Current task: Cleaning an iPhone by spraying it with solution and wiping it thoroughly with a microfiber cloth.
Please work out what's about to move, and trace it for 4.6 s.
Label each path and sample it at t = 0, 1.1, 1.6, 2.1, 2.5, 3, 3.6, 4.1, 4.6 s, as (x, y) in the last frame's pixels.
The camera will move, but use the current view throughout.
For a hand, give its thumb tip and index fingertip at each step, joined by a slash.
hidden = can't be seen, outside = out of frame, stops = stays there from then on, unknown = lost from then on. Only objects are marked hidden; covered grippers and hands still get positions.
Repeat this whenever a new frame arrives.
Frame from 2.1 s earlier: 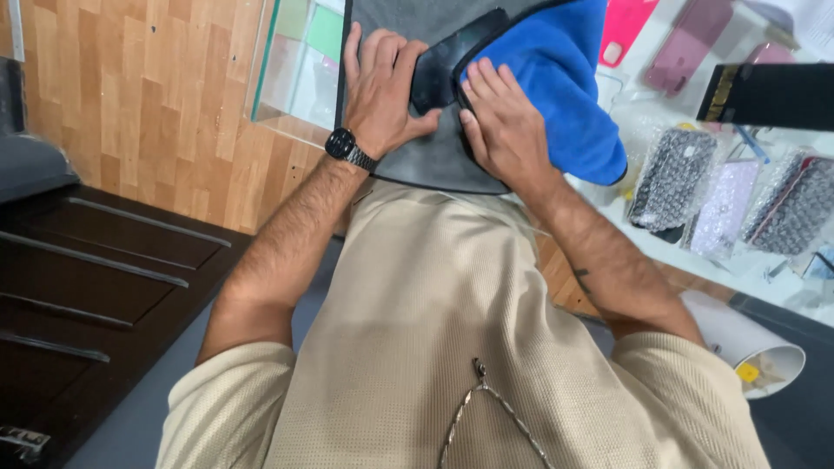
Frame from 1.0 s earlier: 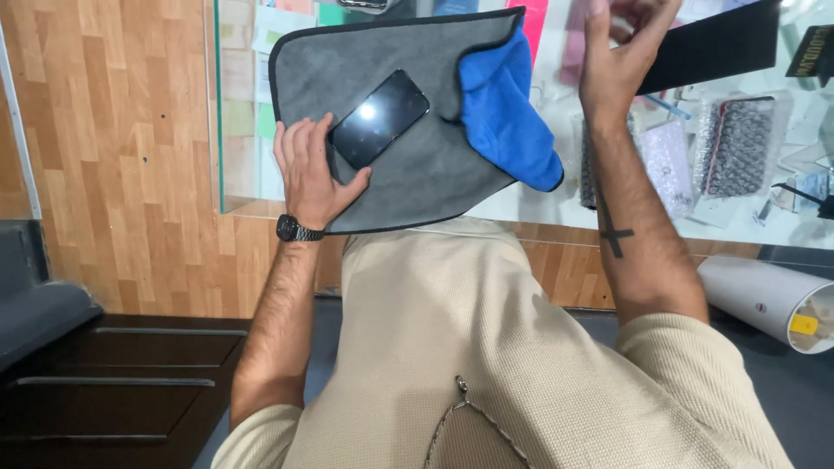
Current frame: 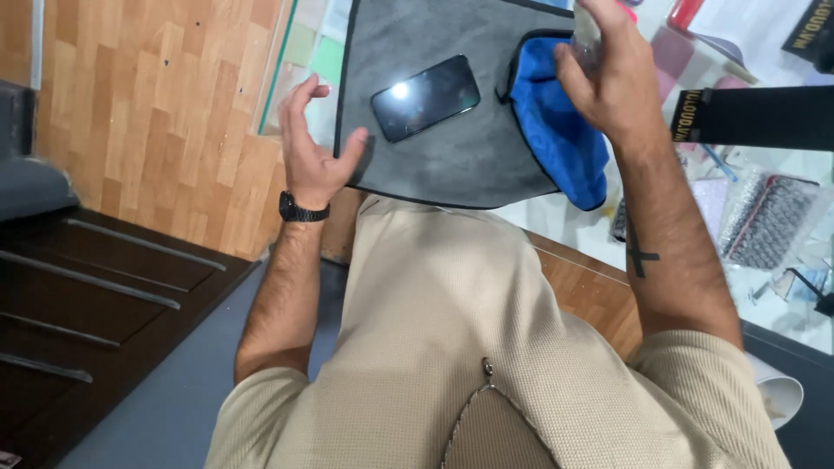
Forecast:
black iPhone: (425, 98) (425, 98) (425, 98) (425, 98) (430, 92) (424, 92) (406, 95) (414, 99) (415, 104)
small clear spray bottle with yellow-green solution: (586, 36) (686, 31) hidden hidden hidden hidden hidden hidden hidden
right hand: (567, 42)/outside (671, 10)/outside unknown

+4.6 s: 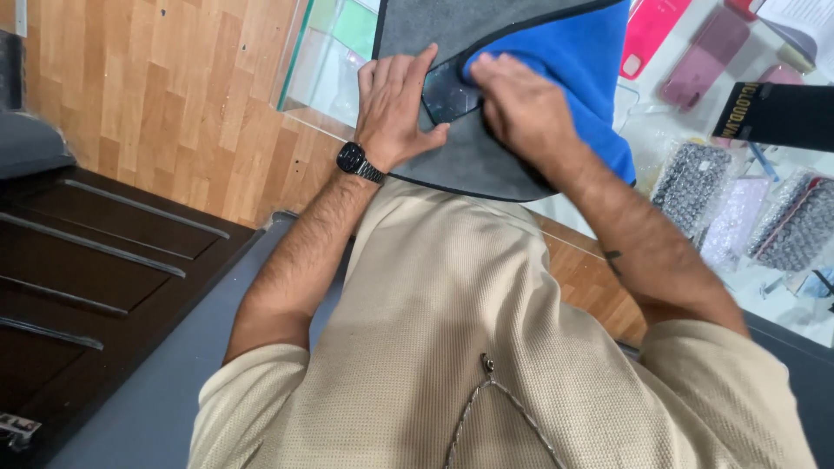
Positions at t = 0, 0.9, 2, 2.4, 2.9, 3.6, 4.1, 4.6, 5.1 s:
black iPhone: (456, 86) (444, 94) (471, 86) (454, 83) (471, 79) (448, 90) (475, 80) (481, 78) (474, 72)
left hand: (443, 126)/(431, 49) (444, 131)/(435, 66) (447, 131)/(438, 68) (447, 133)/(439, 69) (447, 132)/(439, 69) (446, 130)/(440, 67) (448, 131)/(438, 69) (449, 130)/(440, 71) (449, 126)/(441, 64)
right hand: (490, 88)/(475, 59) (482, 83)/(462, 56) (508, 91)/(499, 65) (483, 116)/(470, 92) (505, 101)/(492, 73) (481, 97)/(469, 72) (514, 81)/(502, 55) (557, 103)/(552, 76) (522, 98)/(518, 75)

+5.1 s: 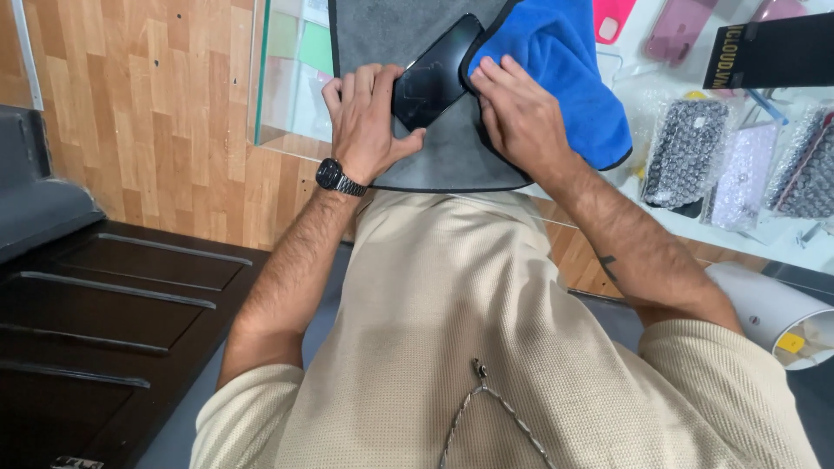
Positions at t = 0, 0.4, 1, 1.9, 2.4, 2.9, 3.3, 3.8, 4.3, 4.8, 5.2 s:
black iPhone: (438, 73) (441, 73) (430, 79) (437, 74) (445, 79) (445, 72) (435, 80) (402, 110) (434, 91) (443, 82) (441, 81)
right hand: (486, 92)/(476, 71) (496, 70)/(482, 51) (465, 97)/(446, 78) (479, 32)/(465, 9) (500, 53)/(489, 31) (511, 55)/(502, 33) (480, 65)/(465, 47) (432, 113)/(416, 90) (474, 102)/(459, 84) (501, 74)/(490, 54) (499, 66)/(490, 44)

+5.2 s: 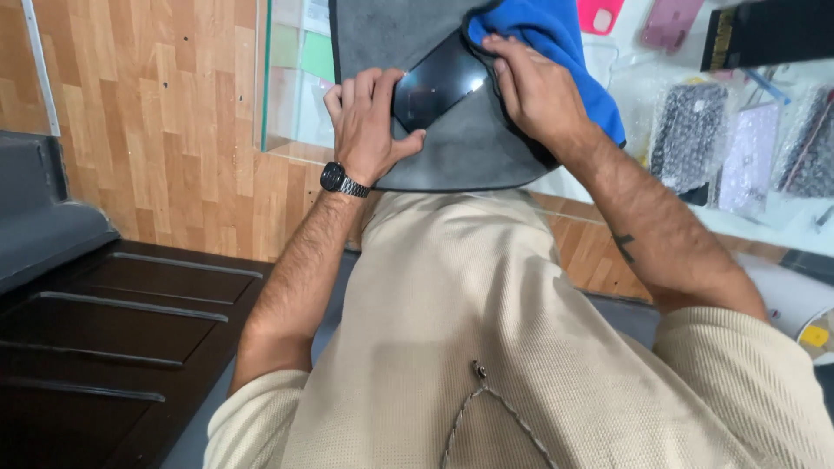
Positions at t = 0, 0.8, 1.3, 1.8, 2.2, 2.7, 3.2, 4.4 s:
black iPhone: (439, 81) (435, 89) (411, 99) (429, 84) (441, 79) (428, 94) (439, 107) (458, 90)
left hand: (421, 137)/(401, 82) (422, 137)/(400, 79) (422, 138)/(399, 79) (423, 138)/(402, 80) (422, 137)/(396, 82) (477, 184)/(423, 137) (443, 139)/(395, 79) (431, 120)/(416, 36)
right hand: (496, 63)/(485, 42) (475, 57)/(465, 27) (444, 100)/(428, 81) (462, 97)/(448, 86) (550, 32)/(538, 6) (539, 37)/(524, 19) (538, 59)/(526, 38) (546, 25)/(533, 8)

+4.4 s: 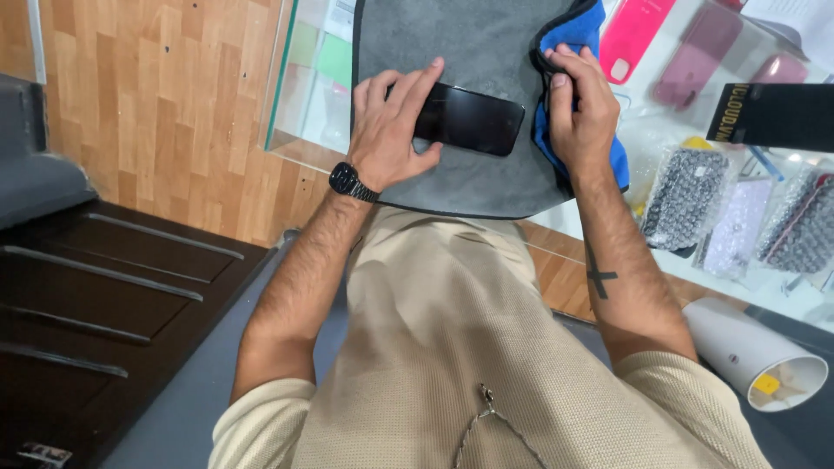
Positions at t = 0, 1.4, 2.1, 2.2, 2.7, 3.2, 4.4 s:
black iPhone: (469, 120) (464, 115) (453, 121) (451, 130) (453, 125) (453, 128) (453, 121)
gray and blue microfiber cloth: (482, 99) (476, 102) (501, 114) stops
small clear spray bottle with yellow-green solution: outside outside outside outside (593, 124) (582, 120) (613, 164)
left hand: (438, 143)/(435, 62) (440, 156)/(423, 98) (432, 160)/(418, 112) (429, 165)/(417, 116) (432, 165)/(415, 118) (432, 169)/(414, 134) (427, 169)/(409, 136)
right hand: (565, 72)/(554, 53) (554, 88)/(540, 71) outside outside (633, 62)/(626, 16) (598, 86)/(611, 50) (668, 105)/(671, 82)

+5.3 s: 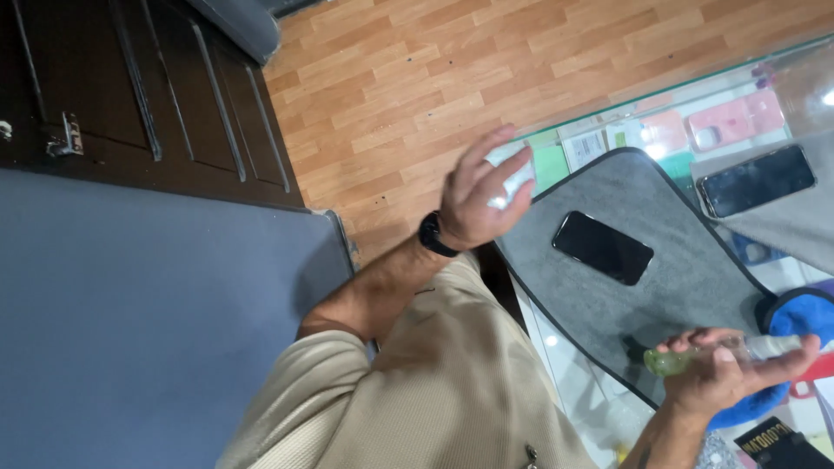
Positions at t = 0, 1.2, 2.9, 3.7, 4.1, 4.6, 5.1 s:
small clear spray bottle with yellow-green solution: (719, 354) (802, 337) hidden hidden hidden hidden hidden
left hand: (523, 179)/(522, 158) (538, 332)/(532, 322) (572, 278)/(582, 253) (578, 259)/(603, 213) (570, 255)/(606, 210) stops
right hand: (722, 345)/(807, 344) (762, 341)/(798, 322) unknown

